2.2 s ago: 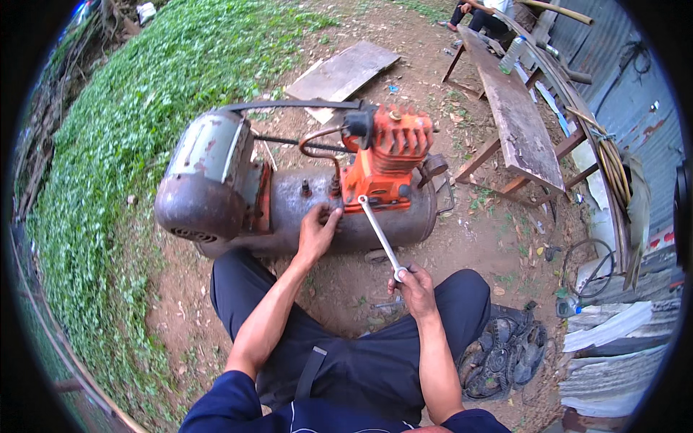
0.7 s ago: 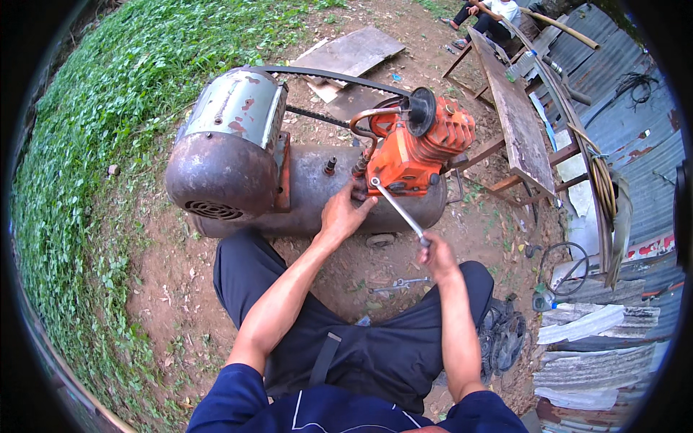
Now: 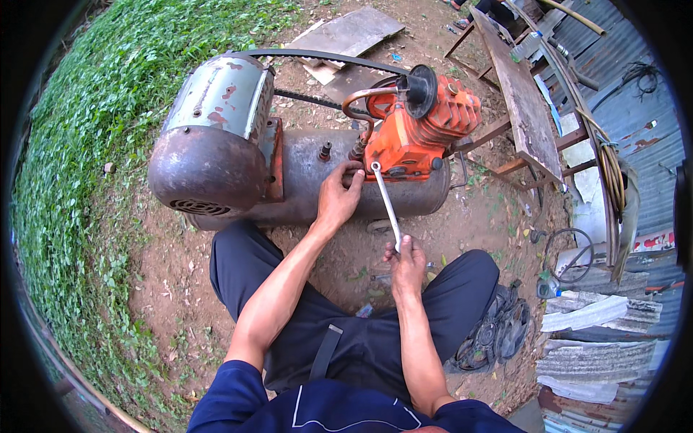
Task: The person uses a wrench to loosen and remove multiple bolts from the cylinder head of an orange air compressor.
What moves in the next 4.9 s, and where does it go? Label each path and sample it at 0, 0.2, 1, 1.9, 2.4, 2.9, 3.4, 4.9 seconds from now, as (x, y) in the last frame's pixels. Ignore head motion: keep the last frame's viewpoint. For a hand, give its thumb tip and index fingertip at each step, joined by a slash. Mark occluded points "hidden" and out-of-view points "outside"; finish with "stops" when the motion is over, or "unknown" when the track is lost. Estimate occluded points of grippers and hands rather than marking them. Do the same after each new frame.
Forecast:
silver combination wrench: (389, 207) (380, 211) (387, 196) (381, 193) (390, 184) (392, 185) (391, 184) (382, 192)
left hand: (363, 173)/(358, 166) (372, 179)/(361, 164) (365, 179)/(362, 168) (361, 175)/(356, 166) (359, 176)/(354, 169) (354, 173)/(349, 170) (353, 171)/(340, 186) (354, 176)/(348, 171)
right hand: (409, 237)/(396, 237) (391, 237)/(379, 240) (392, 199)/(382, 205) (387, 198)/(381, 213) (396, 188)/(401, 190) (391, 194)/(400, 191) (393, 192)/(402, 191) (384, 199)/(387, 206)

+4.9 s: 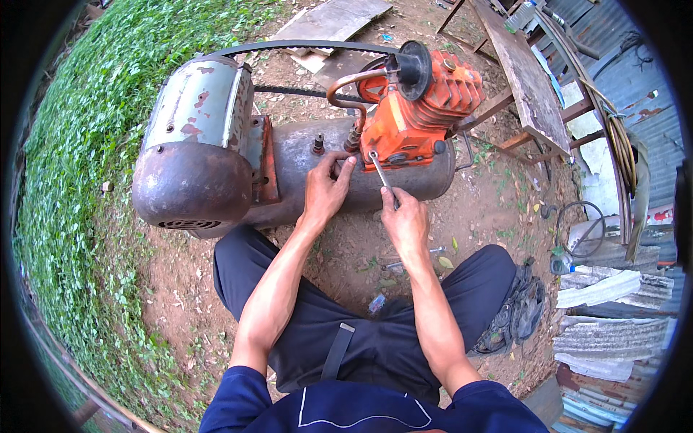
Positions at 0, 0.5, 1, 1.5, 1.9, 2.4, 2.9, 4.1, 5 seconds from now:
silver combination wrench: (384, 181) (384, 180) (389, 179) (392, 176) (394, 170) (397, 170) (361, 200) (393, 172) (365, 192)
left hand: (353, 166)/(347, 161) (377, 176)/(364, 153) (382, 170)/(362, 156) (378, 170)/(363, 154) (372, 171)/(365, 151) (343, 153)/(341, 151) (350, 140)/(343, 155) (367, 153)/(351, 164) (354, 150)/(357, 155)
right hand: (387, 188)/(390, 194) (385, 197)/(398, 182) (393, 194)/(400, 170) (398, 186)/(410, 192) (401, 182)/(420, 187) (405, 191)/(406, 202) (357, 206)/(346, 213) (406, 180)/(416, 198) (364, 196)/(353, 208)

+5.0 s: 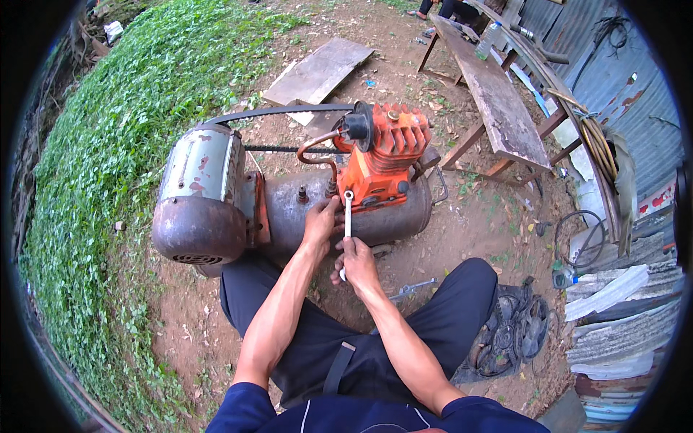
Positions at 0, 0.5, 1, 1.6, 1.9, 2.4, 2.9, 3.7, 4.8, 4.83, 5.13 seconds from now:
silver combination wrench: (348, 233) (355, 237) (370, 227) (370, 229) (369, 229) (363, 233) (363, 234) (373, 235) (385, 223) stops
left hand: (337, 196)/(341, 200) (333, 194)/(342, 202) (329, 189)/(344, 203) (334, 195)/(349, 202) (333, 193)/(349, 205) (335, 191)/(348, 206) (342, 205)/(343, 213) stops
right hand: (347, 237)/(339, 247) (355, 243)/(347, 257) (376, 233)/(378, 254) (378, 234)/(379, 256) (376, 236)/(376, 258) (364, 241)/(360, 261) (368, 243)/(366, 265) (382, 251)/(383, 268) (397, 229)/(403, 239) (397, 230)/(403, 237) (394, 235)/(404, 231)

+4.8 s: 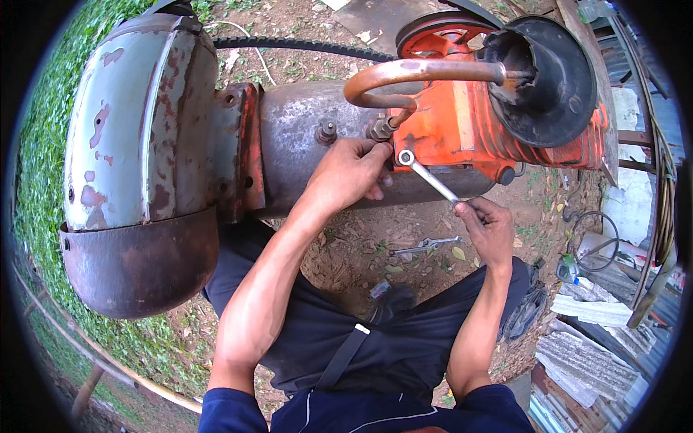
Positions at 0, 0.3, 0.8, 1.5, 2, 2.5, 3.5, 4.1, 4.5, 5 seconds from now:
silver combination wrench: (440, 187) (441, 187) (444, 183) (465, 219) (478, 220) (438, 224) (411, 197) (398, 207) (435, 176) (433, 195)
left hand: (389, 144)/(388, 167) (390, 144)/(387, 164) (393, 143)/(389, 163) (401, 154)/(391, 142) (395, 146)/(371, 148) (374, 153)/(362, 177) (397, 160)/(385, 136) (404, 168)/(392, 146) (409, 171)/(391, 145) (388, 162)/(385, 140)
right hand: (455, 206)/(458, 214) (448, 209)/(461, 206) (449, 204)/(469, 213) (468, 236)/(479, 245) (480, 235)/(485, 248) (450, 240)/(457, 246) (419, 225)/(409, 236) (400, 228)/(383, 241) (452, 199)/(459, 213) (445, 220)/(443, 243)

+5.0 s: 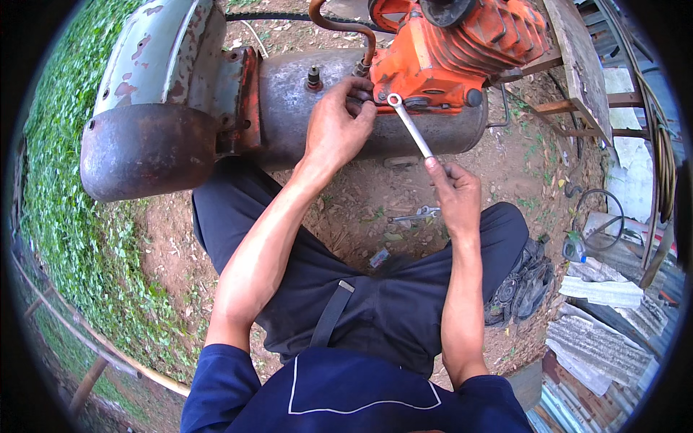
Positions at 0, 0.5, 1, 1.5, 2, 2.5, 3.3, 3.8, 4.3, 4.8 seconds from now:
silver combination wrench: (418, 137) (418, 127) (364, 148) (413, 148) (427, 128) (346, 139) (424, 126) stops
left hand: (372, 105)/(368, 89) (372, 106)/(371, 90) (360, 95)/(357, 90) (351, 93)/(348, 93) (357, 97)/(351, 94) (345, 86)/(344, 89) (361, 96)/(356, 95) (365, 105)/(360, 93) (376, 111)/(375, 90) (377, 112)/(375, 95)
right hand: (431, 159)/(433, 186) (430, 142)/(439, 166) (354, 160)/(336, 176) (425, 160)/(404, 188) (439, 137)/(436, 170) (344, 140)/(314, 157) (438, 139)/(432, 159) (438, 137)/(436, 162) (440, 134)/(444, 163) (441, 132)/(448, 163)

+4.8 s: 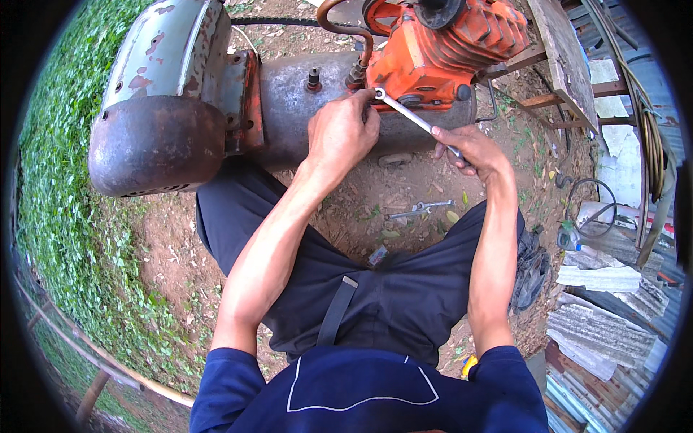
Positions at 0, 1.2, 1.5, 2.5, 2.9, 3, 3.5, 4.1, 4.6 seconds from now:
silver combination wrench: (420, 122) (362, 146) (390, 144) (405, 138) (419, 130) (414, 133) (403, 135) (392, 118) (394, 115)
left hand: (372, 111)/(370, 95) (333, 88)/(334, 85) (353, 102)/(347, 93) (366, 103)/(365, 92) (362, 102)/(361, 92) (362, 101)/(362, 89) (366, 104)/(365, 87) (349, 90)/(359, 81) (354, 91)/(363, 82)
right hand: (433, 128)/(441, 157) (358, 161)/(336, 172) (400, 159)/(388, 178) (430, 150)/(420, 165) (450, 140)/(436, 158) (437, 154)/(425, 172) (413, 155)/(422, 180) (399, 150)/(400, 116) (404, 145)/(401, 116)

